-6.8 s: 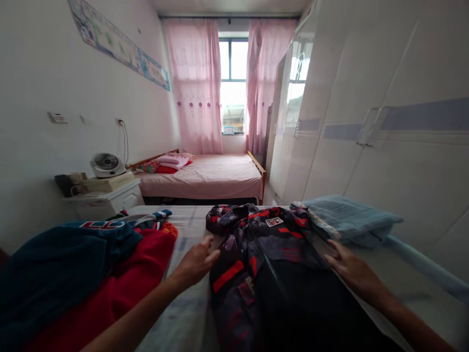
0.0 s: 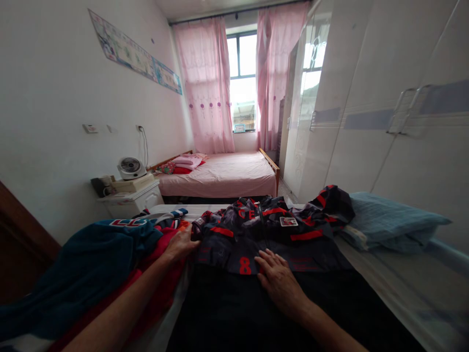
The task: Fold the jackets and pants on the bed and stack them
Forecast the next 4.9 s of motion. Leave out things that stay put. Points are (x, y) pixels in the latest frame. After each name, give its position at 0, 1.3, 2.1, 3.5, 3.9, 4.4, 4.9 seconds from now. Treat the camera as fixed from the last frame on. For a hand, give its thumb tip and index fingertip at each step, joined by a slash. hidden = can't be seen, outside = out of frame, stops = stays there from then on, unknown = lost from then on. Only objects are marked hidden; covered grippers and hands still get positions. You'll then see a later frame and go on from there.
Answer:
black jacket with red lettering: (271, 269) (270, 271) (269, 277) (271, 269) (275, 268) (274, 260) (271, 253)
left hand: (200, 240)/(199, 231) (200, 256)/(202, 237) (242, 308)/(254, 303) (221, 268)/(222, 272) (237, 238)/(237, 226) (253, 256)/(252, 243) (251, 257)/(252, 243)
right hand: (260, 273)/(253, 257) (269, 271)/(259, 255) (278, 261)/(269, 258) (299, 280)/(290, 268) (276, 311)/(261, 282) (337, 208)/(337, 204) (330, 183)/(326, 184)

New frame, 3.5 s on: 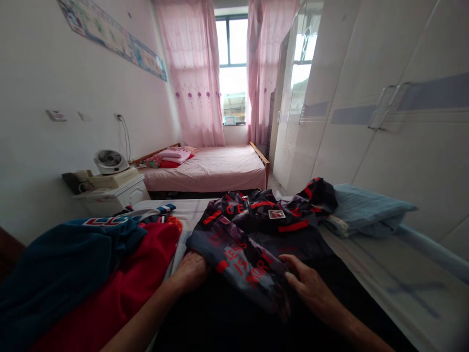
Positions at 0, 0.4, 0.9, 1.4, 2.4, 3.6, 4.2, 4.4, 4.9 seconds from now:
black jacket with red lettering: (260, 262) (264, 261) (264, 253) (261, 246) (257, 284) (256, 275) (253, 263) (249, 258) (249, 246)
left hand: (210, 264)/(212, 267) (227, 233)/(227, 221) (243, 250)/(242, 237) (241, 250)/(242, 237) (231, 245)/(234, 239) (233, 257)/(233, 255) (256, 271)/(264, 250) (265, 298)/(275, 271) (228, 198)/(225, 197)
right hand: (287, 271)/(278, 259) (265, 302)/(250, 276) (323, 200)/(323, 197) (317, 176)/(314, 177) (304, 272)/(293, 265) (308, 236)/(303, 236) (295, 216)/(288, 212) (274, 217)/(271, 216) (264, 193)/(267, 198)

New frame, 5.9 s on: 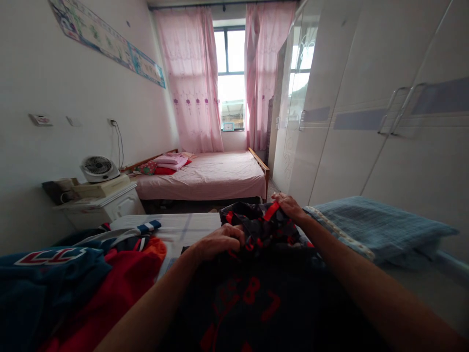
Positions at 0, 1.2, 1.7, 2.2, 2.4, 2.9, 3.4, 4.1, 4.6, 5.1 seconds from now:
black jacket with red lettering: (253, 284) (255, 279) (250, 310) (256, 315) (255, 312) (256, 300) (252, 301) (249, 306) (249, 299) (246, 307)
right hand: (273, 193)/(269, 198) (278, 194)/(273, 196) (303, 264)/(295, 260) (309, 256)/(308, 262) (297, 323)/(285, 273) (287, 189)/(282, 188) (276, 292)/(269, 285) (282, 240)/(279, 224) (262, 254)/(257, 238) (265, 215)/(262, 208)

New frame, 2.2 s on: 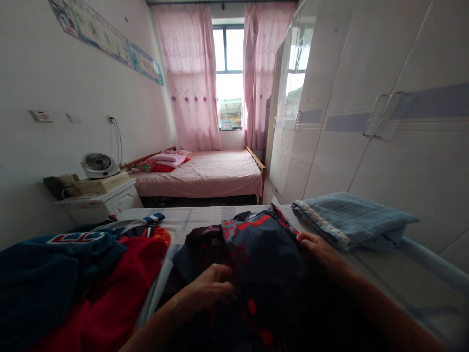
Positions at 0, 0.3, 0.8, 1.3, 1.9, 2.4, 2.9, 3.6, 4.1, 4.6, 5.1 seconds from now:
black jacket with red lettering: (249, 286) (249, 283) (249, 270) (246, 273) (244, 282) (244, 277) (242, 283) (243, 285) (252, 300) outside outside
left hand: (237, 284)/(246, 280) (235, 262)/(244, 260) unknown
right hand: (294, 238)/(293, 244) (280, 284)/(273, 250) (275, 182)/(271, 181) (265, 262)/(260, 258) (272, 226)/(270, 214) (256, 238)/(251, 226) (259, 207)/(257, 201) (264, 217)/(265, 211) (300, 220)/(297, 216) outside outside/(352, 336)

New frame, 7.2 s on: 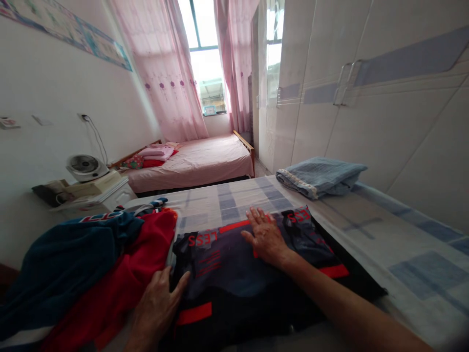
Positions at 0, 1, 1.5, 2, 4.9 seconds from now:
black jacket with red lettering: (260, 274) (301, 261) (302, 263) (301, 258) (376, 217)
left hand: (184, 272)/(177, 266) (290, 218)/(287, 207) (330, 240)/(321, 222) (311, 291)/(319, 274) (265, 237)/(270, 239)

